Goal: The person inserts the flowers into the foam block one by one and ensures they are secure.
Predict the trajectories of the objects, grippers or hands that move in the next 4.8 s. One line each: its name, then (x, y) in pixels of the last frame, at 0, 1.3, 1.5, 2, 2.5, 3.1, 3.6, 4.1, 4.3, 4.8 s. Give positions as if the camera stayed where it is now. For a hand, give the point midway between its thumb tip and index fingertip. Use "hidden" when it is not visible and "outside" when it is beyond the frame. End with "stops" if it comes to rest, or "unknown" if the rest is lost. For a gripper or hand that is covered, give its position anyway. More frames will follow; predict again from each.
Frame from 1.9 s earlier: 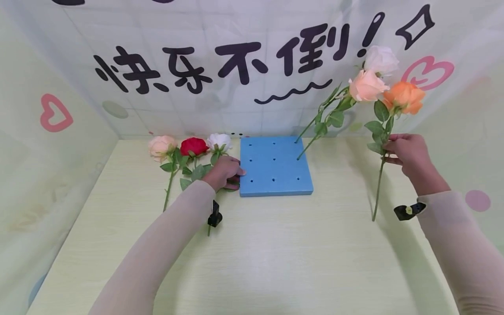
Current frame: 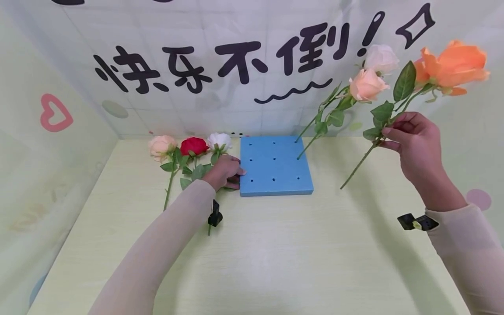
orange rose: (406, 101) (386, 117) (379, 118) (375, 118) (367, 117) (361, 117) (356, 120) (349, 115) stops
right hand: (377, 125) (345, 135) (339, 135) (335, 135) (331, 137) (326, 137) (323, 140) (322, 138) (324, 139) (332, 143)

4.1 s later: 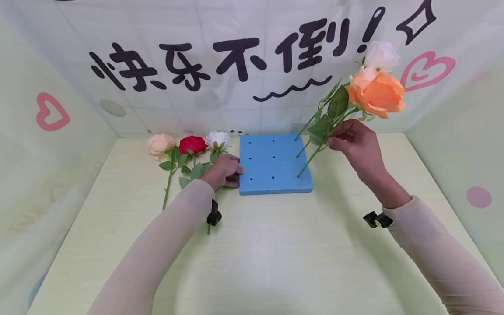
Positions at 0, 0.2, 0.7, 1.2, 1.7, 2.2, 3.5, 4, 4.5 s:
white rose: (216, 153) (216, 153) (216, 153) (216, 153) (216, 153) (216, 153) (216, 153) (212, 165) (217, 164)
left hand: (234, 164) (234, 164) (234, 165) (232, 164) (230, 159) (213, 165) (202, 187) (203, 185) (205, 184)
right hand: (322, 136) (324, 137) (332, 141) (337, 142) (335, 143) (333, 150) (304, 170) (299, 174) (299, 174)

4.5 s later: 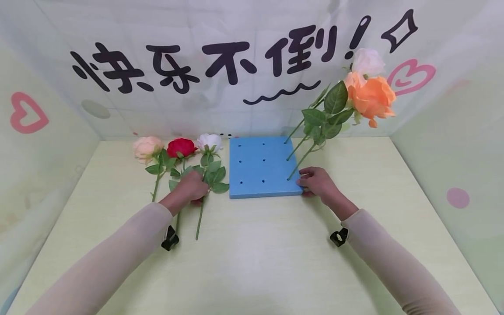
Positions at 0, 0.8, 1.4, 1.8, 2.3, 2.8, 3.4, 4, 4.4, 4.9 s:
white rose: (207, 170) (210, 156) (212, 146) (209, 141) (205, 132) (196, 116) (195, 106) (200, 101) (199, 104) (204, 105)
left hand: (194, 188) (202, 173) (204, 165) (206, 161) (206, 154) (204, 136) (209, 121) (212, 117) (210, 119) (214, 121)

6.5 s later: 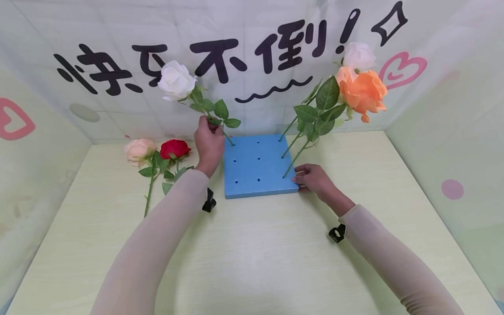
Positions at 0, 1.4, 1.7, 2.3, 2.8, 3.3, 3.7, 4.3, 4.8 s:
red rose: (177, 171) (177, 171) (177, 171) (177, 171) (177, 171) (185, 179) (189, 179) (187, 181) (191, 178)
left hand: (211, 123) (182, 141) (165, 147) (150, 158) (169, 169) (180, 176) stops

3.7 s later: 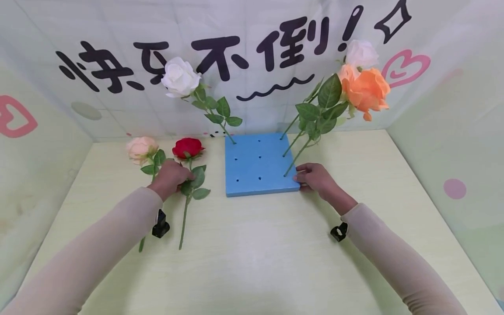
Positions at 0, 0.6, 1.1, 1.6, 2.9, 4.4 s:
red rose: (190, 177) (188, 177) (189, 175) (193, 156) (158, 125) (173, 125)
left hand: (183, 177) (179, 178) (181, 176) (188, 156) (163, 127) (179, 118)

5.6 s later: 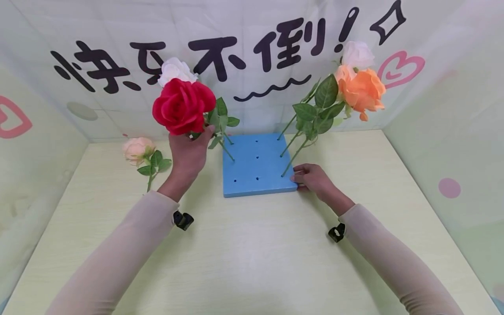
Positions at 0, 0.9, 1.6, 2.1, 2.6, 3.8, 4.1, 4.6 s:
red rose: (197, 123) (199, 118) (199, 122) (199, 124) (198, 125) (204, 125) (208, 123) (192, 123)

